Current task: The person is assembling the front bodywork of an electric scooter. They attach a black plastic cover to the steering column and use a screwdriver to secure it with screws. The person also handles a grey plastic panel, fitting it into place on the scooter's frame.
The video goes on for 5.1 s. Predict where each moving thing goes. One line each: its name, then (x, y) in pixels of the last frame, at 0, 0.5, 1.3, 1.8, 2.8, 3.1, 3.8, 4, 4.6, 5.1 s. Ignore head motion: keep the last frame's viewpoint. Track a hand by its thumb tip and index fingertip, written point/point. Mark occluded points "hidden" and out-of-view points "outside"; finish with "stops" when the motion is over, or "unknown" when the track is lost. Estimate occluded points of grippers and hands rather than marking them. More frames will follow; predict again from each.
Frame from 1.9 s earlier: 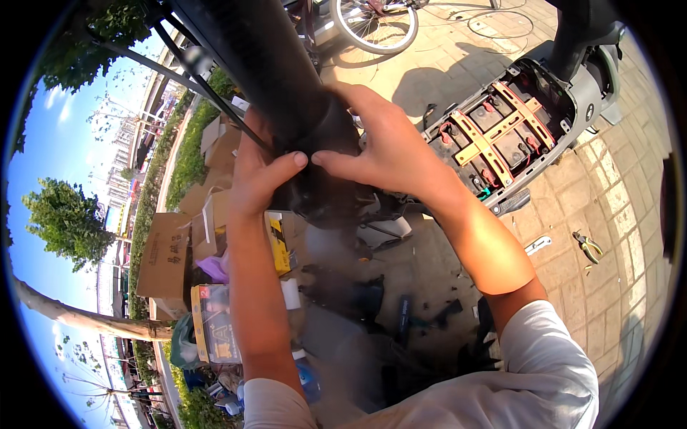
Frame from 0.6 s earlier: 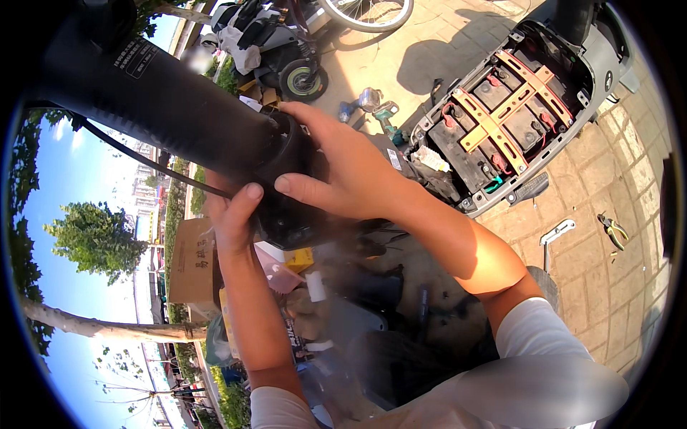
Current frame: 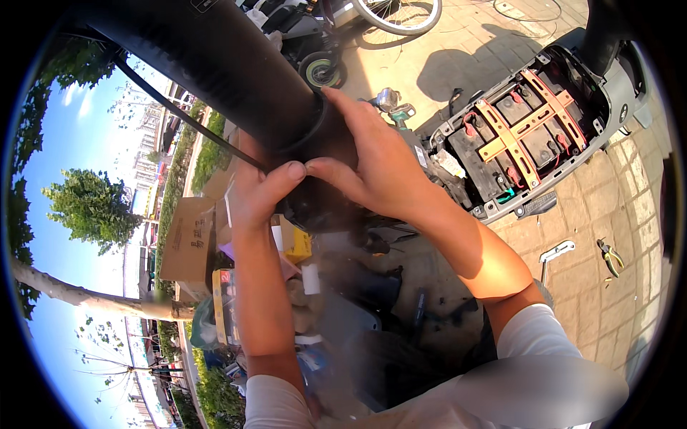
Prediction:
black plastic collar cover: (324, 137) (319, 137) (405, 91) (384, 97) (377, 84) (373, 93) (336, 133) (339, 115) (331, 135) (323, 136)
left hand: (300, 166)/(278, 100) (318, 166)/(280, 91) (303, 162)/(273, 87) (307, 162)/(274, 86) (304, 161)/(271, 86) (305, 160)/(274, 86) (332, 164)/(282, 83) (329, 161)/(279, 84) (311, 167)/(272, 87) (323, 162)/(283, 93)
right hand: (311, 168)/(331, 89) (317, 163)/(337, 88) (456, 112)/(374, 66) (424, 129)/(364, 68) (374, 125)/(377, 44) (375, 118)/(376, 48) (352, 150)/(322, 115) (331, 155)/(343, 77) (318, 159)/(340, 86) (319, 148)/(334, 82)

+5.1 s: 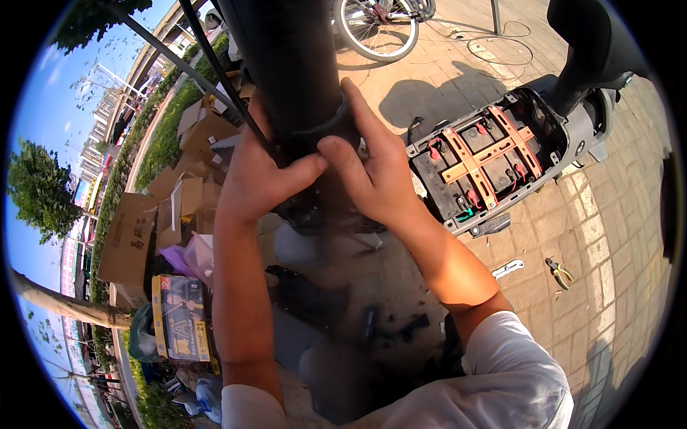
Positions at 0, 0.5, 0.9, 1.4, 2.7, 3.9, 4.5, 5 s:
black plastic collar cover: (325, 131) (317, 126) (306, 129) (315, 129) (324, 127) (314, 137) (302, 142) (290, 150)
left hand: (321, 157)/(290, 81) (323, 129)/(283, 91) (314, 127)/(268, 95) (323, 141)/(287, 101) (338, 138)/(296, 89) (331, 136)/(287, 113) (307, 157)/(258, 114) (311, 160)/(245, 114)
right hand: (323, 140)/(345, 81) (341, 146)/(346, 114) (327, 167)/(328, 133) (347, 141)/(338, 124) (360, 6)/(282, 28) (337, 49)/(309, 72) (322, 124)/(314, 99) (409, 32)/(369, 23)

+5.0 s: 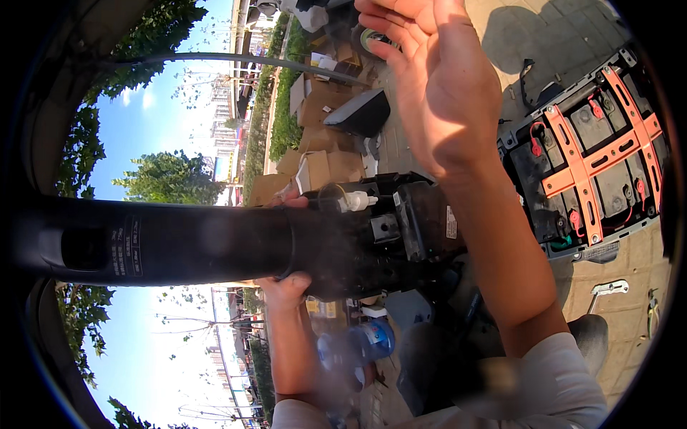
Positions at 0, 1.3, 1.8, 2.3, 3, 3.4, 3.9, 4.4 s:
black plastic collar cover: (309, 242) hidden hidden hidden (327, 195) (302, 194) (329, 222) (327, 231)
green-handled screwdriver: (593, 305) (593, 305) (594, 315) (606, 312) (637, 220) (646, 245) (655, 282) hidden
right hand: (389, 33)/(332, 42) (634, 256)/(621, 236) (571, 337)/(578, 329) (593, 321)/(600, 320) (643, 281)/(637, 287) (616, 207)/(624, 197) (607, 196)/(610, 192) unknown

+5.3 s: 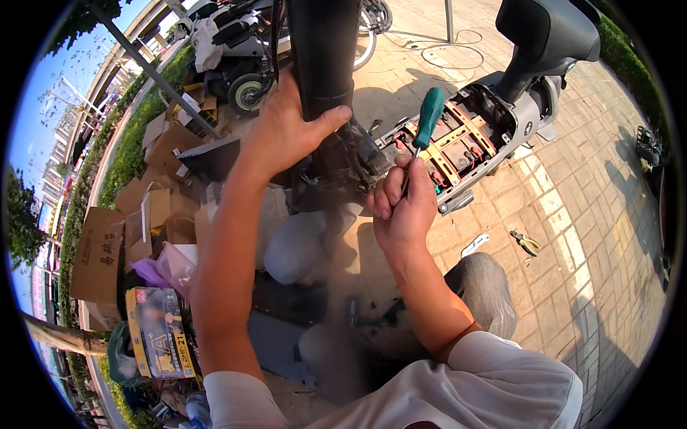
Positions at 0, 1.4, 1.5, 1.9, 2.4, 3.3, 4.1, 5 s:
green-handled screwdriver: (426, 125) (401, 87) (397, 87) (330, 98) (404, 81) (468, 2) outside outside
black steering column: (324, 48) (324, 48) (324, 48) (324, 48) (324, 48) (328, 5) (321, 25) (317, 30)
left hand: (342, 116)/(313, 70) (345, 108)/(306, 77) (342, 108)/(305, 82) (332, 112)/(315, 86) (328, 112)/(313, 87) (356, 102)/(314, 71) (331, 79)/(322, 72) (356, 95)/(309, 75)
right hand: (414, 160)/(389, 164) (399, 125)/(382, 133) (406, 122)/(390, 122) (373, 119)/(353, 118) (418, 102)/(397, 98) outside/(390, 5) outside outside

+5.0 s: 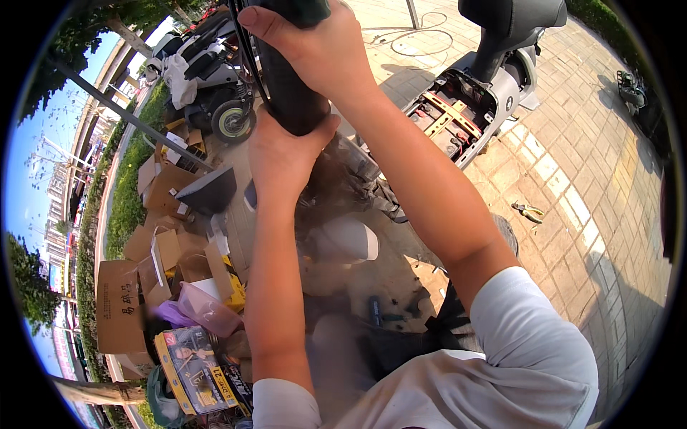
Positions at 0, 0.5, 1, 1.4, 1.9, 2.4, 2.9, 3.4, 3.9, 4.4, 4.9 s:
black plastic collar cover: (309, 125) (311, 138) (310, 134) (300, 142) (299, 138) (300, 135) (301, 138) (301, 144) (311, 144) stops
green-handled screwdriver: (301, 11) (322, 87) (276, 106) (265, 112) (261, 106) (270, 97) (268, 103) (268, 107) (321, 76) (383, 51) (445, 111)
black steering column: (288, 70) (239, 63) (245, 50) (245, 50) (245, 50) (245, 50) (245, 50) (245, 50) (245, 50) (276, 13) (291, 47)
left hand: (337, 118)/(288, 106) (309, 136)/(250, 128) (326, 134)/(255, 133) (318, 147)/(248, 145) (322, 139)/(249, 141) (320, 140)/(246, 143) (323, 143)/(249, 142) (320, 156)/(240, 156) (318, 141)/(251, 140) (302, 90)/(292, 71) (330, 65)/(276, 66)
right hand: (260, 19)/(286, 21) (316, 126)/(304, 130) (328, 138)/(283, 130) (313, 144)/(277, 135) (315, 144)/(271, 138) (322, 129)/(277, 140) (323, 138)/(276, 144) (323, 145)/(290, 133) (316, 111)/(309, 122) (360, 61)/(361, 54) (425, 135)/(427, 133)

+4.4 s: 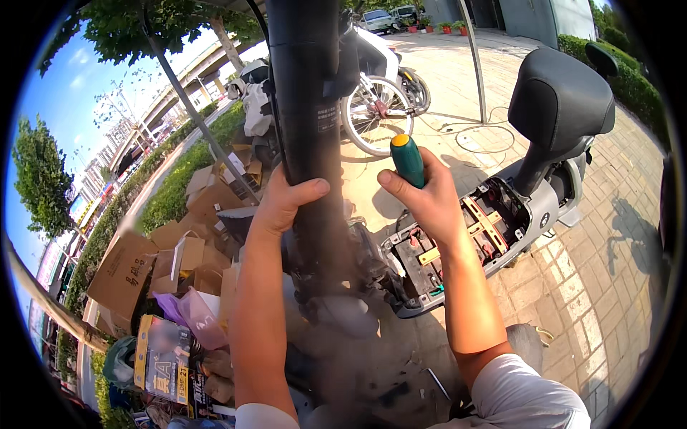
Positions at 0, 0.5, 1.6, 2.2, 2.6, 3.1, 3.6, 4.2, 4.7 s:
green-handled screwdriver: (408, 162) (458, 230) hidden hidden hidden hidden hidden hidden hidden
large black plastic body panel: (302, 368) (302, 368) (302, 368) (294, 360) (295, 359) (220, 354) (390, 294) (445, 278) (489, 221)
black steering column: (309, 113) (317, 148) hidden hidden (319, 203) stops
left hand: (323, 185)/(329, 159) (352, 168)/(314, 151) unknown
right hand: (381, 170)/(390, 159) (429, 250)/(437, 246) (509, 326)/(507, 337) (501, 317)/(500, 315) (488, 337)/(493, 331) (372, 358)/(359, 329) (410, 373)/(399, 335) (485, 325)/(458, 292) (524, 211)/(511, 204)

